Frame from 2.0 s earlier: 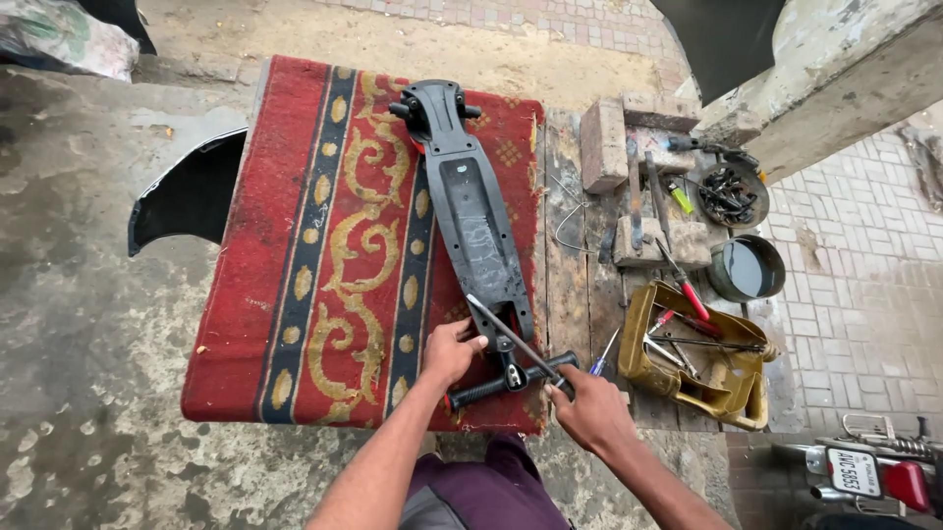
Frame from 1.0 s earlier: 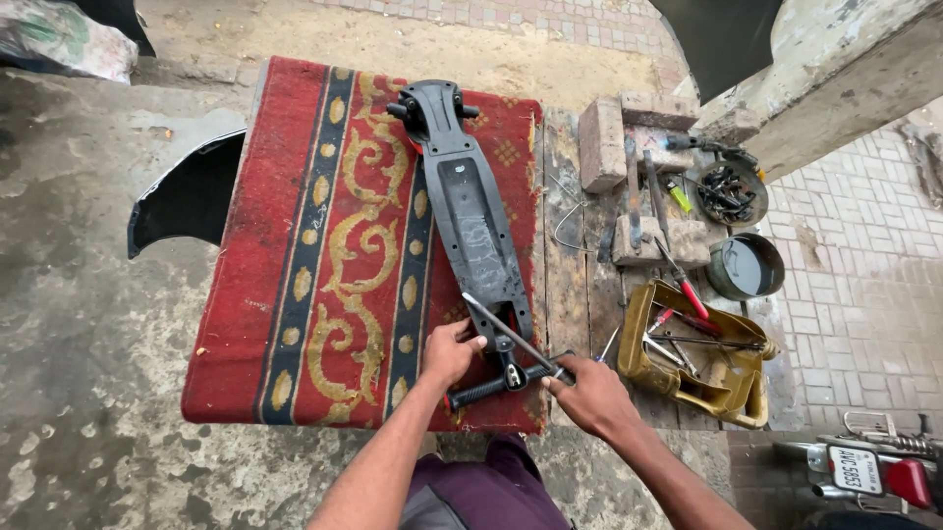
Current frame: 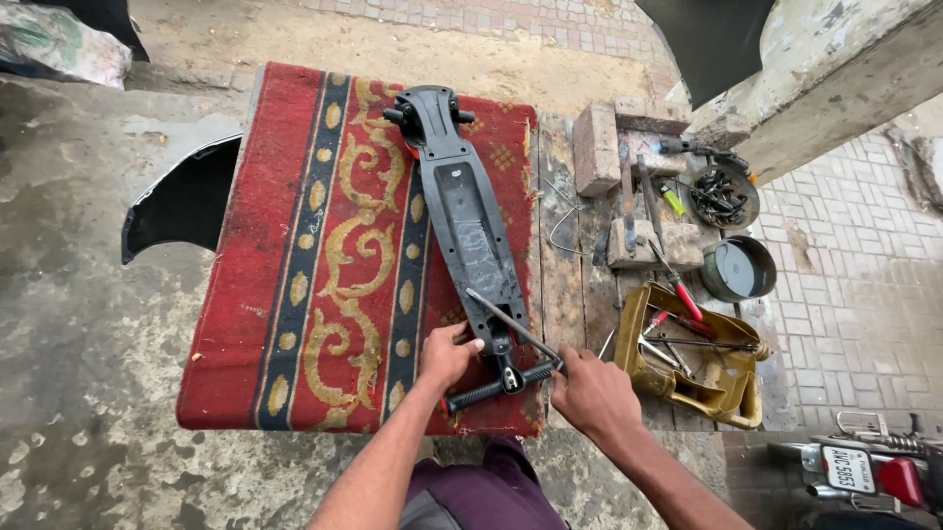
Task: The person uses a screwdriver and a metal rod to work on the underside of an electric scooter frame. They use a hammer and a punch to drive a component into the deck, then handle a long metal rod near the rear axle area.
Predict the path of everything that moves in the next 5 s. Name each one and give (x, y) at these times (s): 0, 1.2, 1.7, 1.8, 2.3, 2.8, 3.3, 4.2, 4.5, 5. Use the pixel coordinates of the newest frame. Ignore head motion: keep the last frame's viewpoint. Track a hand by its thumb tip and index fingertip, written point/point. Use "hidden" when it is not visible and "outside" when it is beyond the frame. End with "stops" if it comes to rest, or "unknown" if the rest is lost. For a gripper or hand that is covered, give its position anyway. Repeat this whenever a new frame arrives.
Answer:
metal rod with wooden handle: (545, 350) (539, 360) (539, 358) (533, 362) (531, 365) (527, 361) (540, 359) (536, 359) (534, 355) (525, 363)
right hand: (556, 374)/(560, 359) (543, 383)/(547, 369) (546, 381)/(544, 367) (533, 386)/(534, 382) (538, 392)/(539, 377) (527, 391)/(530, 378) (538, 386)/(541, 375) (537, 379)/(543, 372) (535, 377)/(538, 374) (526, 383)/(527, 386)

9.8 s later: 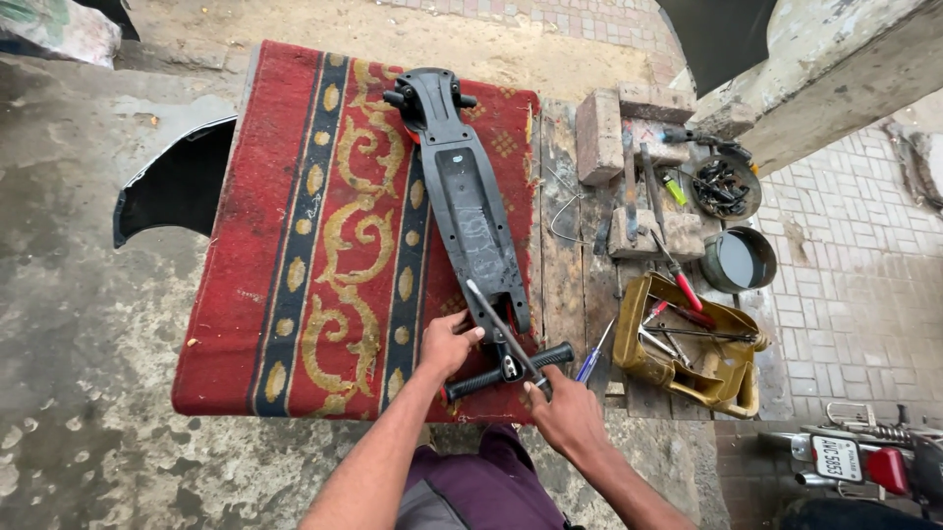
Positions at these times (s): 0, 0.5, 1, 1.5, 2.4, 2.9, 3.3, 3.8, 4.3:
metal rod with wooden handle: (528, 362) (529, 363) (543, 344) (547, 348) (541, 371) (549, 369) (548, 373) (557, 371) (561, 368)
right hand: (529, 389)/(534, 377) (532, 388)/(535, 376) (549, 371)/(551, 357) (551, 375)/(551, 360) (549, 395)/(550, 377) (558, 390)/(553, 374) (559, 397)/(554, 378) (562, 392)/(566, 373) (568, 391)/(567, 370)

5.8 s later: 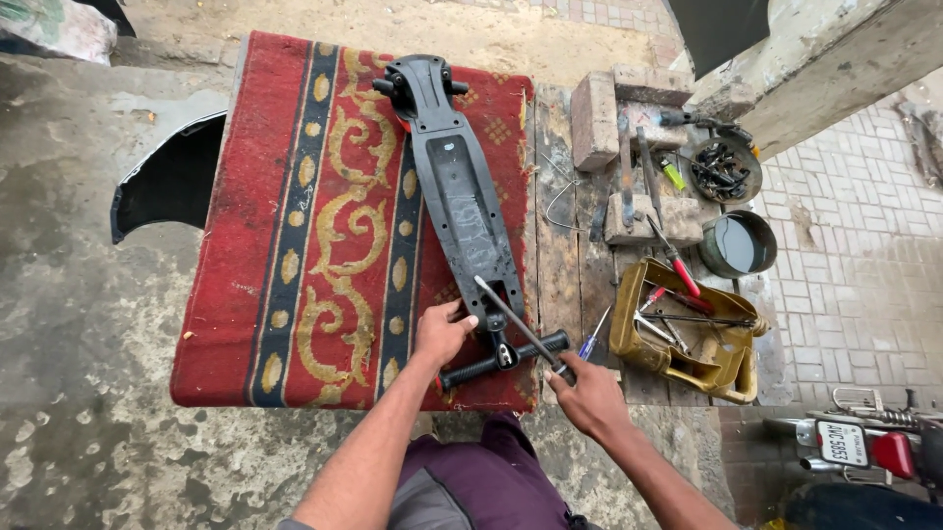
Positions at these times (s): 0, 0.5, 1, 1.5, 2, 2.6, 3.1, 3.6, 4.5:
metal rod with wooden handle: (547, 355) (539, 360) (624, 280) (692, 194) (677, 181) (670, 168) (671, 167) (672, 187) (672, 187)
left hand: (475, 319)/(460, 301) (475, 319)/(460, 300) (476, 315)/(459, 310) (474, 290)/(468, 289) (472, 295)/(465, 299) (474, 293)/(473, 299) (477, 292)/(473, 298) (483, 302)/(474, 296) (485, 317)/(473, 305)
right hand: (549, 374)/(555, 360) (538, 378)/(543, 366) (616, 310)/(625, 300) (690, 214)/(706, 202) (675, 207)/(684, 208) (660, 194)/(656, 203) (649, 178)/(651, 187) (581, 272)/(578, 259) (515, 329)/(518, 289)

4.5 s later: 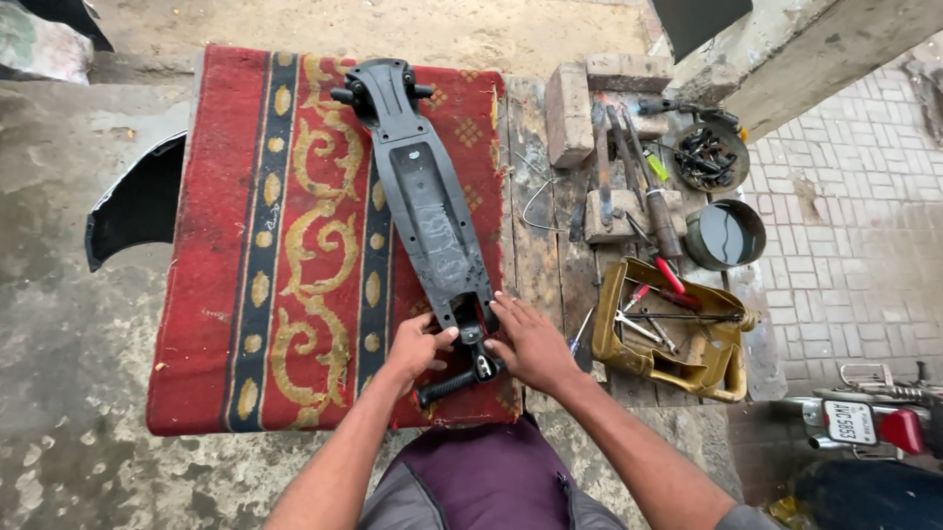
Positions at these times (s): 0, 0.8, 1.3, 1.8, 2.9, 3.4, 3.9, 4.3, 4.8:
right hand: (485, 344)/(488, 302) (708, 235)/(710, 266) (660, 247)/(668, 233) (492, 341)/(471, 290) (469, 349)/(433, 304) (469, 351)/(432, 289) (459, 342)/(435, 279) (470, 346)/(470, 278) (452, 332)/(473, 288)

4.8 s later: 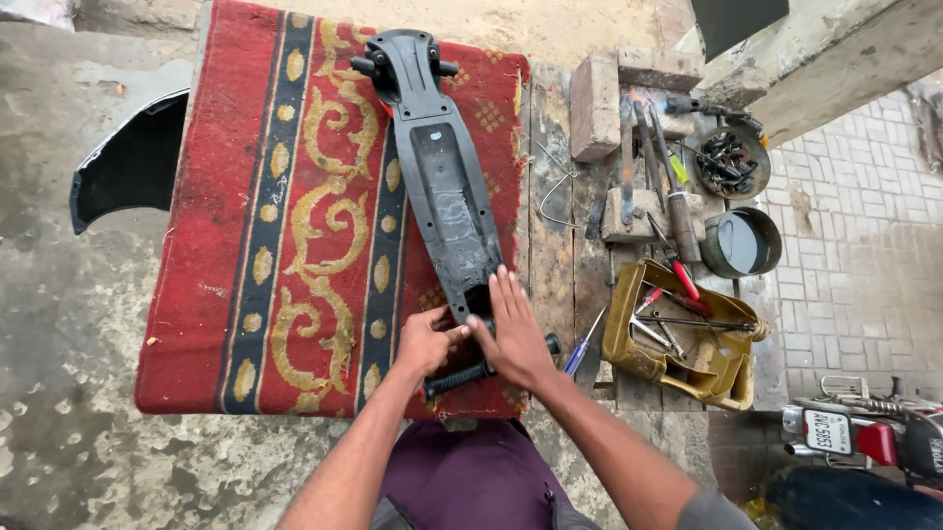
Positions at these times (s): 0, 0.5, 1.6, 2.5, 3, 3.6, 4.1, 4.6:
left hand: (473, 332)/(460, 309) (471, 330)/(458, 309) (455, 335)/(453, 307) (471, 331)/(454, 307) (463, 330)/(451, 310) (451, 337)/(459, 330) (468, 329)/(448, 309) (470, 315)/(449, 299)
right hand: (468, 322)/(491, 278) (431, 347)/(440, 293) (431, 346)/(438, 296) (467, 331)/(494, 289) (439, 339)/(460, 294) (422, 318)/(438, 273) (474, 376)/(483, 331) (618, 337)/(624, 314)

